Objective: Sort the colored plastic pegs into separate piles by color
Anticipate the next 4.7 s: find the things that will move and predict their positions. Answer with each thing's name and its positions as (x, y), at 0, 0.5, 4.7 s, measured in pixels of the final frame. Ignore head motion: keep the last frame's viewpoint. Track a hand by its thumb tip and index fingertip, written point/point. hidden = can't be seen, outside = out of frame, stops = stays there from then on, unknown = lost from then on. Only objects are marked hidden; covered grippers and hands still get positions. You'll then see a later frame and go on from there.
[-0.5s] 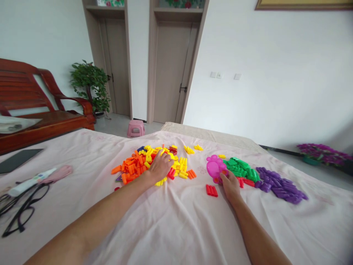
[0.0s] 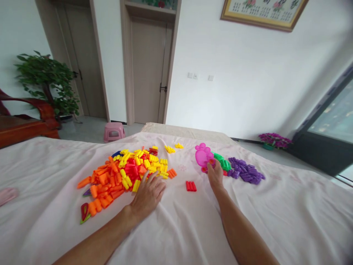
pink paw-shaped toy scoop: (204, 156) (231, 156) hidden
bunch of green pegs: (222, 162) (222, 162) (163, 175)
left hand: (163, 189)/(166, 187) (158, 186)/(163, 184) (156, 180)/(160, 164)
right hand: (208, 163)/(208, 159) (235, 161)/(237, 156) unknown

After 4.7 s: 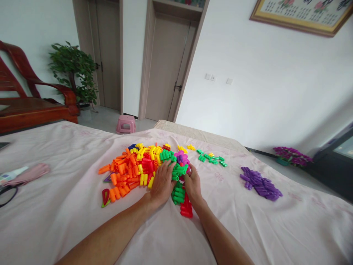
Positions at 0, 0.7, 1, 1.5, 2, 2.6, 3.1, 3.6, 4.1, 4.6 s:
pink paw-shaped toy scoop: hidden (166, 148) (212, 156) (294, 193) (242, 168) (241, 157) (240, 161) (197, 153) (207, 145) (180, 145)
bunch of green pegs: (178, 175) (158, 167) stops
bunch of purple pegs: (260, 183) (260, 183) (260, 183) (260, 183) (238, 177) (201, 177) (201, 177) (199, 175) (194, 181) (194, 181)
left hand: (171, 179)/(176, 164) (151, 152)/(151, 139) (193, 210)/(200, 204) (180, 190)/(183, 189) (181, 189)/(184, 188) (181, 190)/(185, 187) (182, 191)/(185, 187) (181, 190)/(184, 186) stops

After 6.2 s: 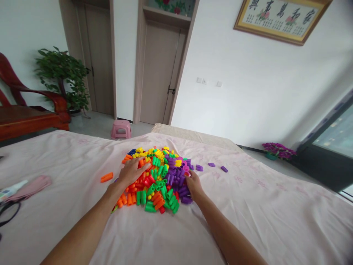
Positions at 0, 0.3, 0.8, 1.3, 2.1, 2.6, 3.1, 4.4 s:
pink paw-shaped toy scoop: (179, 163) (172, 156) (166, 146) (238, 172) (182, 166) (176, 159) (168, 150) hidden
pile of orange, yellow and red pegs: (145, 180) (144, 180) (144, 183) (146, 183) (143, 181) (149, 181) (156, 180) (159, 173)
bunch of green pegs: (157, 191) (156, 195) (156, 195) (156, 195) (156, 195) (161, 202) (167, 210) (167, 210)
bunch of purple pegs: (179, 180) (168, 173) (170, 179) (170, 179) (172, 178) (179, 188) (189, 203) (189, 203)
left hand: (148, 164)/(145, 159) (143, 157)/(144, 151) (147, 159)/(146, 153) (144, 160)/(142, 156) (139, 169)/(133, 161) unknown
right hand: (183, 174)/(181, 170) (176, 166)/(174, 163) (175, 154)/(173, 147) (241, 174)/(239, 173) (186, 170)/(183, 165) unknown

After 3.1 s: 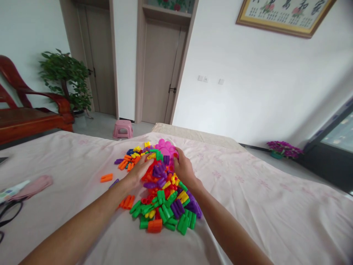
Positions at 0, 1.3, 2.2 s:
pink paw-shaped toy scoop: (167, 150) hidden (180, 153)
left hand: (152, 159)/(152, 154) (174, 173)/(171, 160) (146, 182)/(145, 158)
right hand: (176, 158)/(175, 148) (189, 170)/(187, 162) (182, 157)/(179, 153)

